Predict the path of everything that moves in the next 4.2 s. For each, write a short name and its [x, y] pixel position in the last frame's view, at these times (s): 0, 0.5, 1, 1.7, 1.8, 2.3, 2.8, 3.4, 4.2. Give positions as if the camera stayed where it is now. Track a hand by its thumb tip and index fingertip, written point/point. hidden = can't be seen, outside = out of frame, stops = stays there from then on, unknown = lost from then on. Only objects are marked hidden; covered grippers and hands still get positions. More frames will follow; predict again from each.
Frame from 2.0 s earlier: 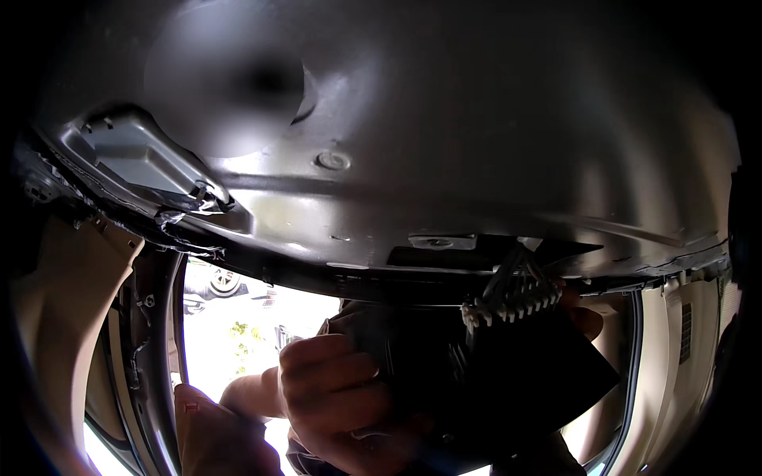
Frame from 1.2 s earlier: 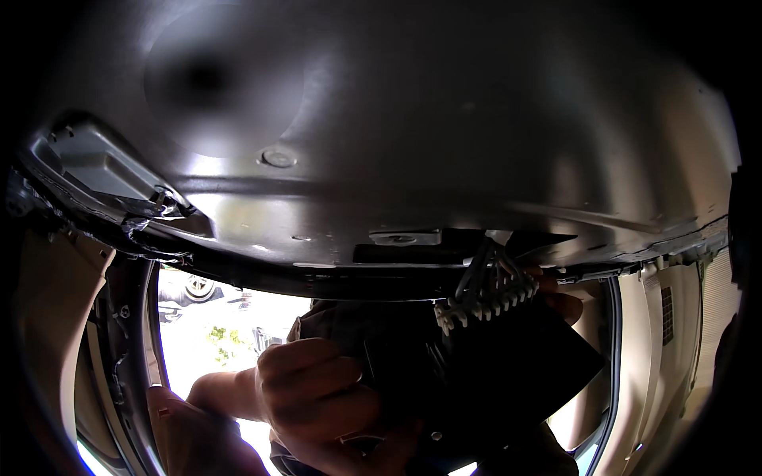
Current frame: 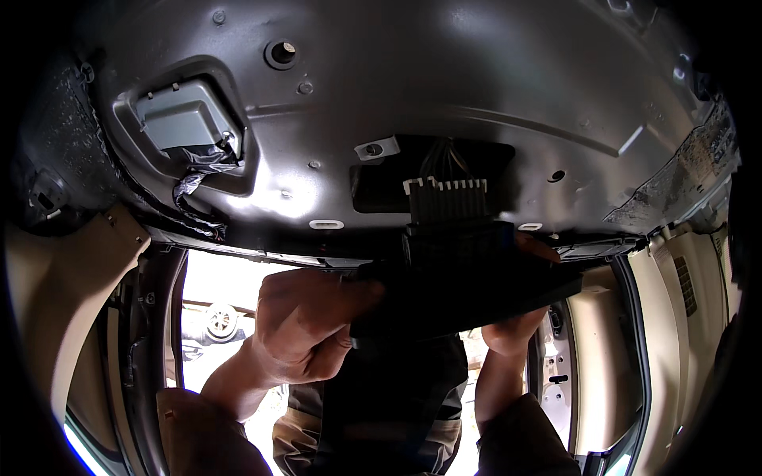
black ribbed plastic cover plate with module: [464, 297] [496, 273] [495, 259] [468, 250] [469, 234] [458, 214] [457, 215] [450, 190] [388, 220]
silver bolt with washer: hidden hidden hidden hidden hidden hidden hidden [487, 244] [425, 244]
left hand: [363, 326]/[361, 298] [421, 270]/[439, 230] [429, 272]/[439, 231] [392, 252]/[405, 221] [368, 218]/[378, 202] [370, 192]/[371, 227] [370, 197]/[386, 214] [357, 194]/[348, 214] [281, 219]/[288, 185]
right hand: [475, 292]/[523, 240] [570, 322]/[583, 245] [437, 173]/[442, 143] [427, 162]/[441, 145] [429, 148]/[447, 127] [451, 114]/[395, 93] [439, 106]/[387, 109] [604, 118]/[607, 87] [485, 246]/[489, 227]

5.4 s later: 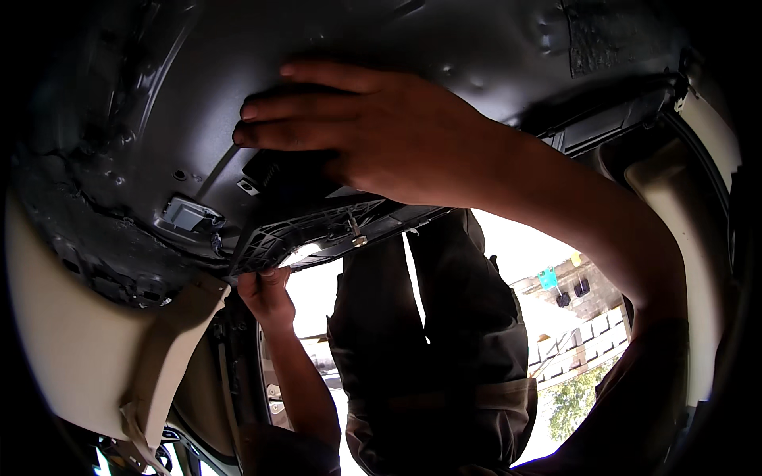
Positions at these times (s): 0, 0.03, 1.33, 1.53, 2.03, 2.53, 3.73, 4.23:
black ribbed plastic cover plate with module: [307, 236] [308, 236] [323, 195] [331, 172] [314, 169] [300, 171] [293, 166] [303, 172]
silver bolt with washer: [358, 238] [358, 240] [383, 209] [387, 202] [386, 192] [370, 194] hidden hidden
left hand: [268, 268]/[267, 246] [269, 269]/[268, 247] [279, 211]/[277, 221] [273, 197]/[267, 203] [263, 200]/[263, 197] [258, 200]/[262, 192] [256, 191]/[260, 187] [236, 191]/[251, 197]
right hand: [349, 163]/[353, 175] [348, 163]/[352, 175] [420, 186]/[404, 156] [423, 200]/[420, 155] [384, 195]/[386, 178] [364, 199]/[373, 186] [372, 190]/[358, 196] [385, 143]/[389, 129]

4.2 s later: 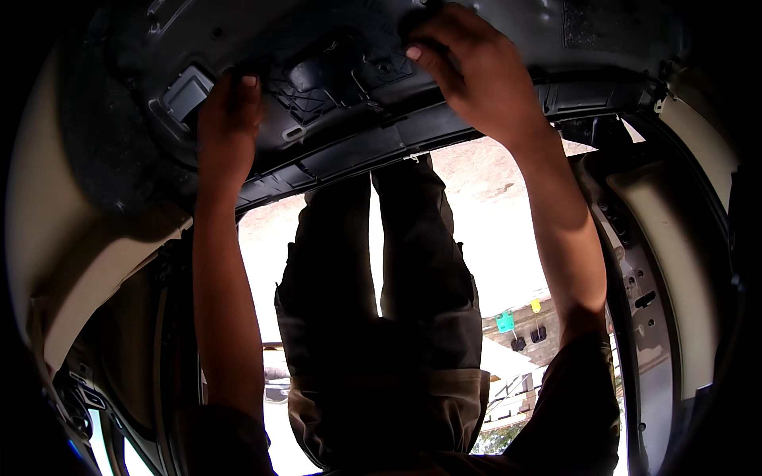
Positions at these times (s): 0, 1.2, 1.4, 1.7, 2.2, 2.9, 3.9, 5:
black ribbed plastic cover plate with module: [327, 65] [320, 60] [318, 61] [328, 52] [344, 54] [343, 46] [348, 53] [342, 71]
silver bolt with washer: hidden hidden hidden hidden [462, 70] [415, 73] hidden [381, 71]
left hand: [254, 72]/[259, 95] [240, 44]/[223, 39] [240, 45]/[223, 38] [244, 38]/[233, 32] [270, 43]/[256, 42] [252, 39]/[238, 34] [306, 66]/[342, 17] [306, 58]/[319, 14]
right hand: [411, 51]/[416, 42] [403, 63]/[419, 57] [399, 62]/[420, 52] [399, 57]/[419, 48] [414, 63]/[436, 60] [410, 79]/[406, 67] [396, 85]/[369, 75] [394, 72]/[373, 67]

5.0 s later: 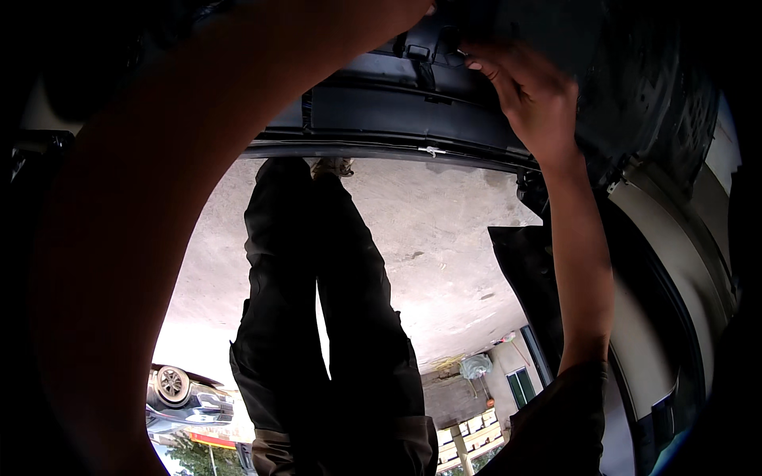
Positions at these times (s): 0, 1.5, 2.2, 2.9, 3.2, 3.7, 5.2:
black ribbed plastic cover plate with module: [417, 36] [397, 2] outside outside outside outside outside
silver bolt with washer: [463, 54] hidden hidden hidden [460, 39] [459, 30] hidden
right hand: [469, 63]/[464, 44] [458, 49]/[485, 39] [471, 31]/[500, 38] [460, 26]/[494, 40] [460, 40]/[476, 31] [455, 42]/[475, 33] [450, 19]/[474, 13]

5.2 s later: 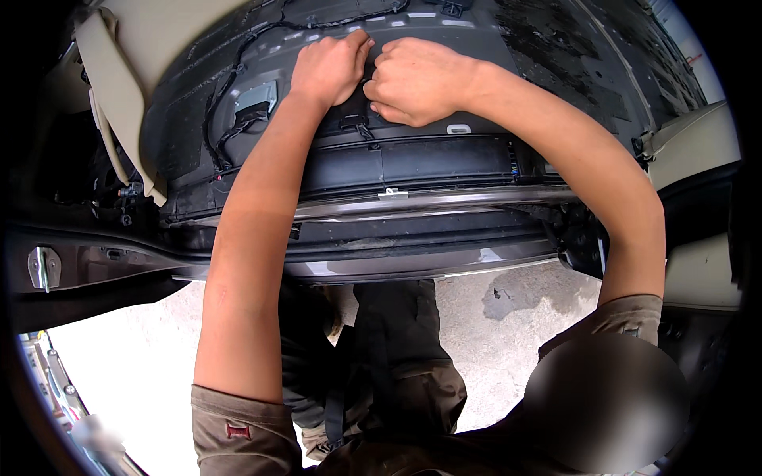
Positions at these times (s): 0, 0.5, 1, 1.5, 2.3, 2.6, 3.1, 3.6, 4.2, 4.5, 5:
black ribbed plastic cover plate with module: [355, 105] [360, 98] [391, 102] [376, 96] [369, 93] [369, 96] [365, 95] [363, 97] [358, 100] [363, 100] [368, 95]
right hand: [378, 106]/[395, 95] [382, 108]/[393, 90] [383, 105]/[403, 90] [387, 93]/[432, 86] [376, 113]/[394, 92] [381, 100]/[424, 95] [382, 96]/[422, 99] [387, 98]/[423, 100] [386, 98]/[412, 89] [381, 103]/[410, 90] [370, 108]/[398, 95]

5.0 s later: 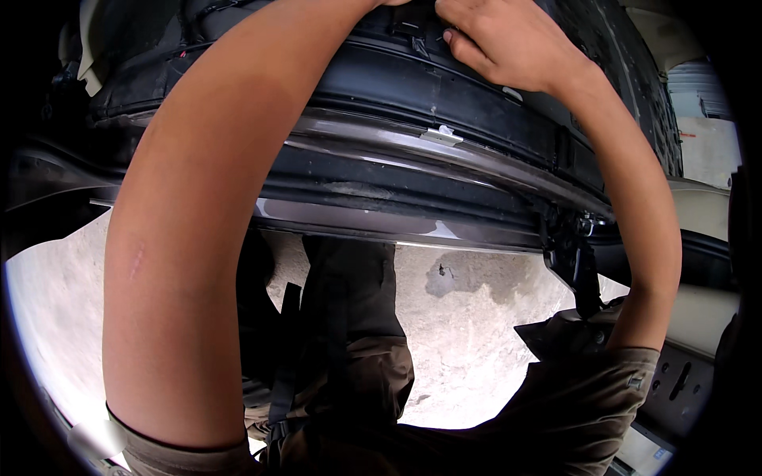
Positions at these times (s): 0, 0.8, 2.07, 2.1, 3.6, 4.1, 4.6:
right hand: [439, 26]/[468, 30] [445, 25]/[485, 51] [447, 30]/[473, 27] [447, 29]/[471, 23] [433, 26]/[462, 48] outside outside

